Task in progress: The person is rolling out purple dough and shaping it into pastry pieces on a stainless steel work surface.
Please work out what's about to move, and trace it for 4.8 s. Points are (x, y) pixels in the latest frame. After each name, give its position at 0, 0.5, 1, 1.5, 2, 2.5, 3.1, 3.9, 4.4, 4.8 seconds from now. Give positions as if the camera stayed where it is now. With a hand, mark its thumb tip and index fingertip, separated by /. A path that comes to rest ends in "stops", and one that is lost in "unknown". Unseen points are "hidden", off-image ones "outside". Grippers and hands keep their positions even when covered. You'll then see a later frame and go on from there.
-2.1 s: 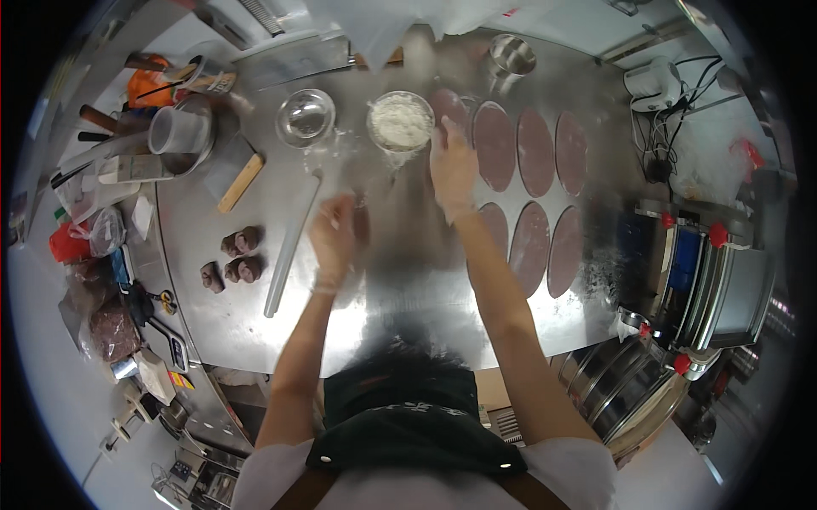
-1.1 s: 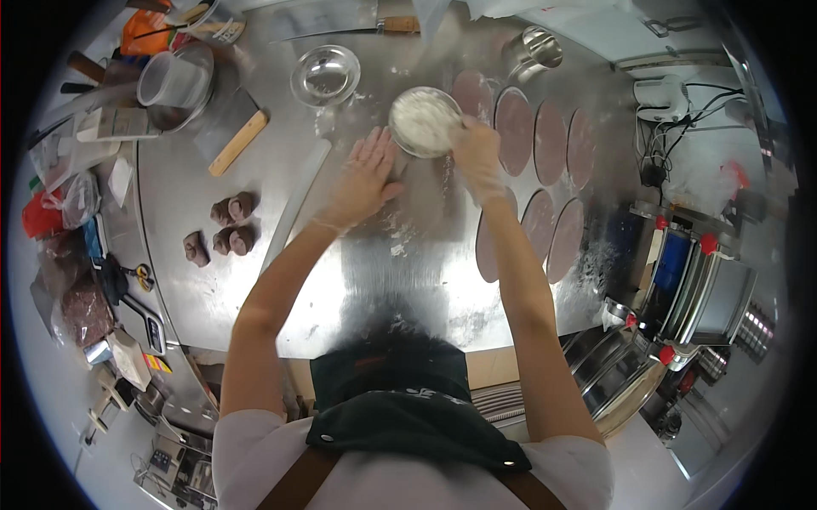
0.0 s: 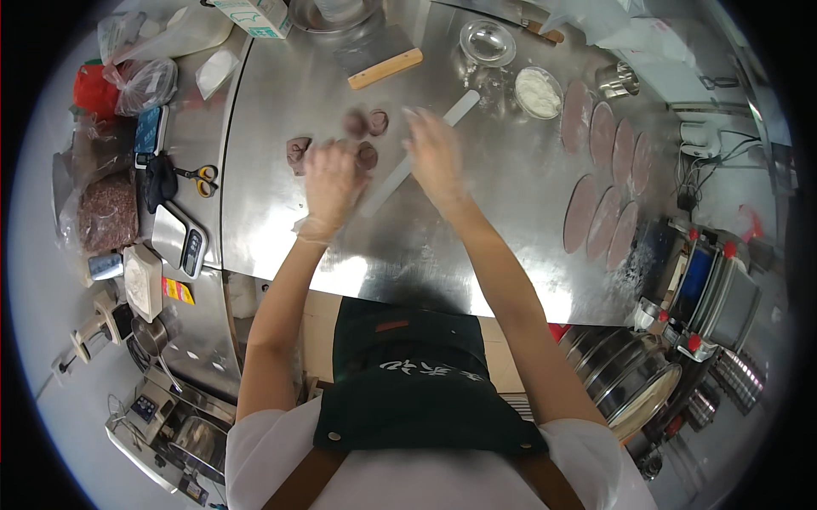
translucent white rolling pin: (411, 158) (411, 158) (411, 158) (411, 158) (462, 223) (461, 233) (465, 211) (467, 225) (464, 243) (460, 255)
purple dough piece: (377, 122) (448, 147) (500, 209) (496, 219) (493, 229) stops
purple dough piece: (365, 156) (385, 163) (404, 182) (423, 201) (440, 219) stops
left hand: (363, 176)/(354, 139) (395, 166)/(389, 158) (469, 221)/(456, 180) (454, 208)/(450, 174) (404, 229)/(418, 203) (431, 221)/(408, 180) (444, 172)/(424, 132) (442, 195)/(414, 154) (434, 229)/(417, 187) (422, 258)/(416, 223)
right hand: (416, 141)/(425, 110) (441, 156)/(448, 129) (478, 219)/(502, 193) (467, 207)/(489, 182) (511, 225)/(509, 198) (495, 234)/(514, 210) (506, 190)/(530, 167) (522, 209)/(541, 185) (508, 231)/(525, 207) (498, 261)/(511, 237)

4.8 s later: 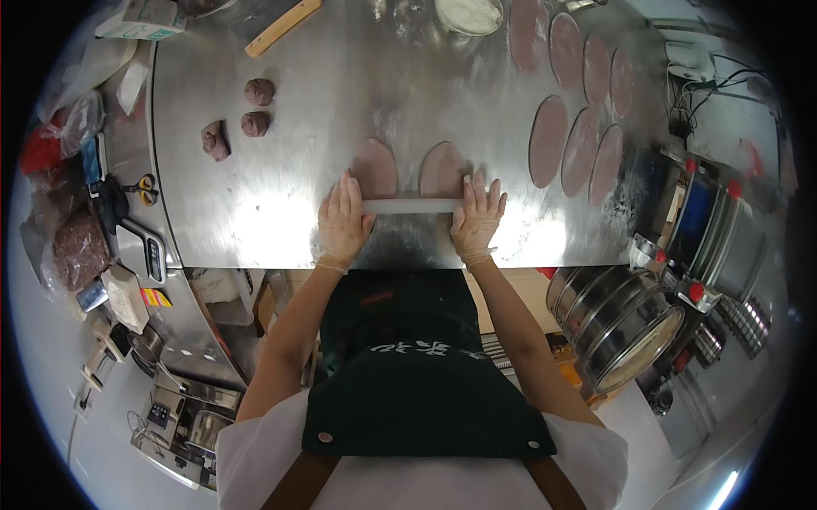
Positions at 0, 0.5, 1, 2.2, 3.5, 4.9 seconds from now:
translucent white rolling pin: (411, 205) (413, 186) (412, 162) (417, 84) (402, 157) (404, 147)
purple dough piece: (440, 175) (440, 175) (440, 175) (442, 175) (439, 143) (439, 143)
purple dough piece: (374, 172) (374, 172) (374, 172) (379, 172) (367, 144) (367, 144)
left hand: (372, 215)/(355, 180) (374, 199)/(364, 164) (387, 149)/(362, 102) (374, 161)/(373, 149) (372, 148)/(331, 112) (369, 135)/(331, 98)
right hand: (458, 206)/(469, 177) (453, 194)/(473, 163) (451, 146)/(481, 114) (447, 164)/(453, 154) (439, 164)/(452, 125) (471, 134)/(496, 107)

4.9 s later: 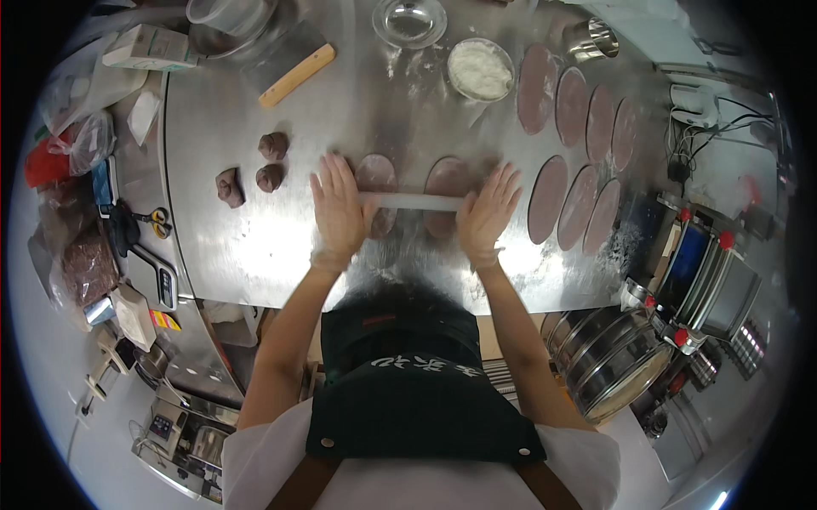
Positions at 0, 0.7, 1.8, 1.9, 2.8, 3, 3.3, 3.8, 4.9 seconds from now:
translucent white rolling pin: (411, 201) (412, 235) (417, 162) (414, 162) (424, 140) (420, 173) (415, 193) (414, 234) (419, 162)
left hand: (378, 189)/(342, 152) (372, 234)/(345, 197) (390, 113)/(352, 73) (385, 109)/(345, 71) (380, 151)/(387, 122) (375, 178)/(384, 150) (378, 166)/(359, 122) (379, 239)/(353, 202) (390, 124)/(358, 84)
right hand: (475, 189)/(500, 164) (458, 223)/(475, 195) (477, 119)/(519, 102) (479, 124)/(521, 108) (474, 159)/(484, 133) (467, 185)/(471, 158) (471, 166)/(486, 140) (461, 225)/(475, 196) (477, 131)/(515, 115)

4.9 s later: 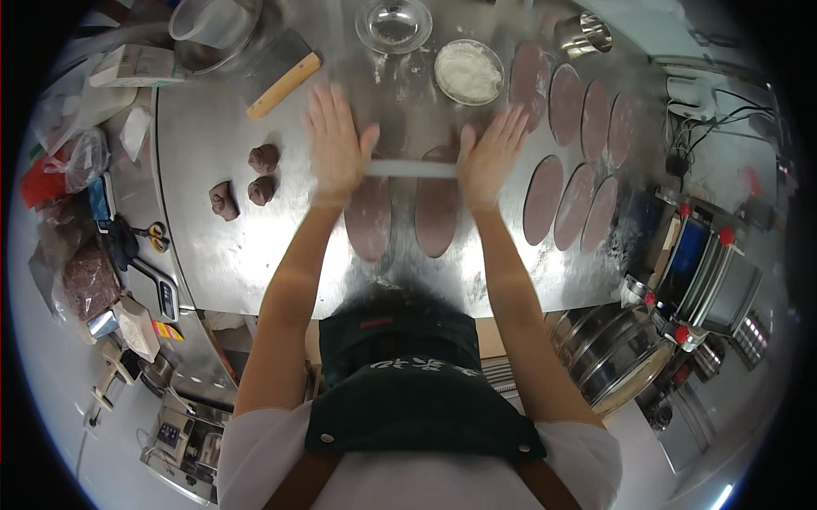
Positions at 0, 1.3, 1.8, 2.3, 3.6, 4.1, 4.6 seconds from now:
translucent white rolling pin: (408, 168) (292, 221) stops
purple dough piece: (437, 203) (440, 206) (436, 256) (448, 211) stops
purple dough piece: (369, 207) (369, 207) (369, 207) (368, 202) (389, 200) stops
left hand: (379, 129)/(344, 91) (418, 241)/(428, 238) (418, 214)/(442, 221) (362, 154)/(356, 139) (411, 215)/(394, 174) (338, 229)/(312, 205) (404, 228)/(376, 195)
right hand: (469, 133)/(506, 114) (459, 184)/(462, 167) (450, 284)/(446, 277) (438, 243)/(441, 228) (465, 110)/(468, 95) (419, 153)/(413, 151) (477, 198)/(469, 182)

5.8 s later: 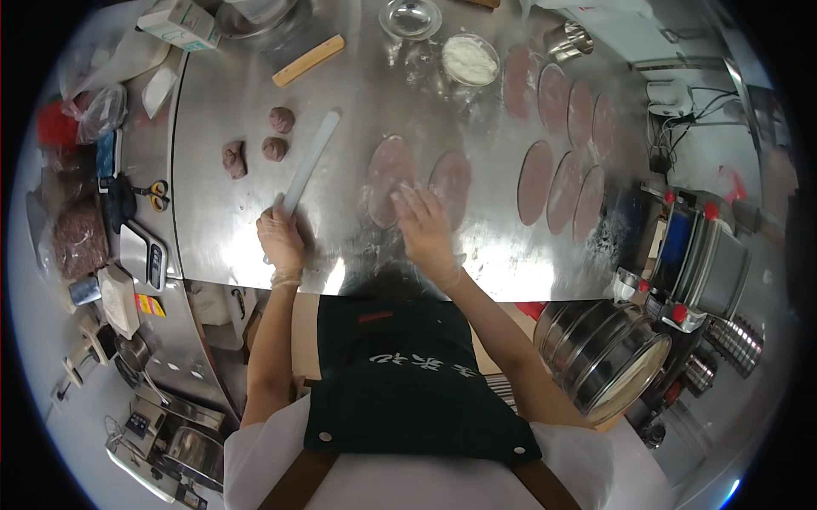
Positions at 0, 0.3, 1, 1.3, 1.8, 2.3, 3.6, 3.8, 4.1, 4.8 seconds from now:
translucent white rolling pin: (299, 182) (415, 194) (424, 143) (423, 140) (419, 177) (422, 189) (410, 250) (415, 210) (424, 164) (435, 125)
left hand: (296, 221)/(280, 197) (374, 205)/(388, 177) (412, 114)/(383, 71) (393, 144)/(361, 101) (389, 163)/(362, 119) (395, 176)/(367, 127) (370, 257)/(365, 224) (376, 226)/(370, 191) (400, 145)/(375, 103) (409, 126)/(386, 79)
right hand: (404, 226)/(398, 196) (459, 204)/(457, 178) (467, 120)/(499, 101) (457, 165)/(474, 138) (455, 197)/(455, 171) (456, 172)/(479, 141) (455, 259)/(461, 234) (459, 229)/(464, 205) (460, 153)/(488, 128) (459, 151)/(478, 122)

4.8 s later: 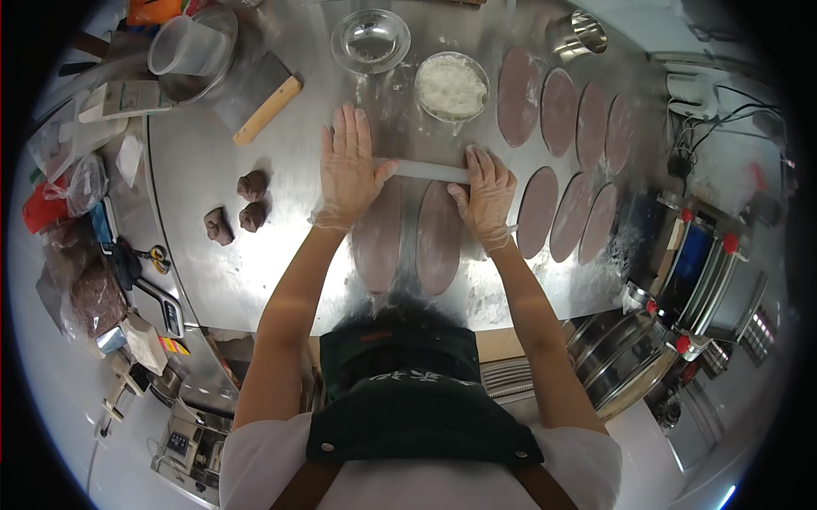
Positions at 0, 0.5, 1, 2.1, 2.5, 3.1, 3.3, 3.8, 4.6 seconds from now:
translucent white rolling pin: (420, 170) (411, 235) (412, 266) (296, 244) stops
purple dough piece: (438, 237) (438, 237) (438, 237) (444, 287) (492, 227) (494, 214) stops
purple dough piece: (378, 229) (378, 229) (378, 229) (378, 229) (378, 229) (378, 229) (378, 229) (380, 230) (445, 212)
left hand: (395, 160)/(361, 111) (380, 202)/(340, 163) (382, 260)/(357, 222) (420, 270)/(437, 271) (484, 189)/(485, 175) (491, 201)/(491, 163) (394, 230)/(392, 209) (345, 265)/(352, 251) (442, 164)/(440, 155)
right hand: (454, 181)/(474, 146) (456, 225)/(461, 198) (455, 249)/(468, 222) (462, 307)/(456, 301) (486, 288)/(484, 271) (483, 248)/(492, 235) (418, 198)/(421, 180) (384, 182)/(386, 169) (440, 268)/(434, 251)

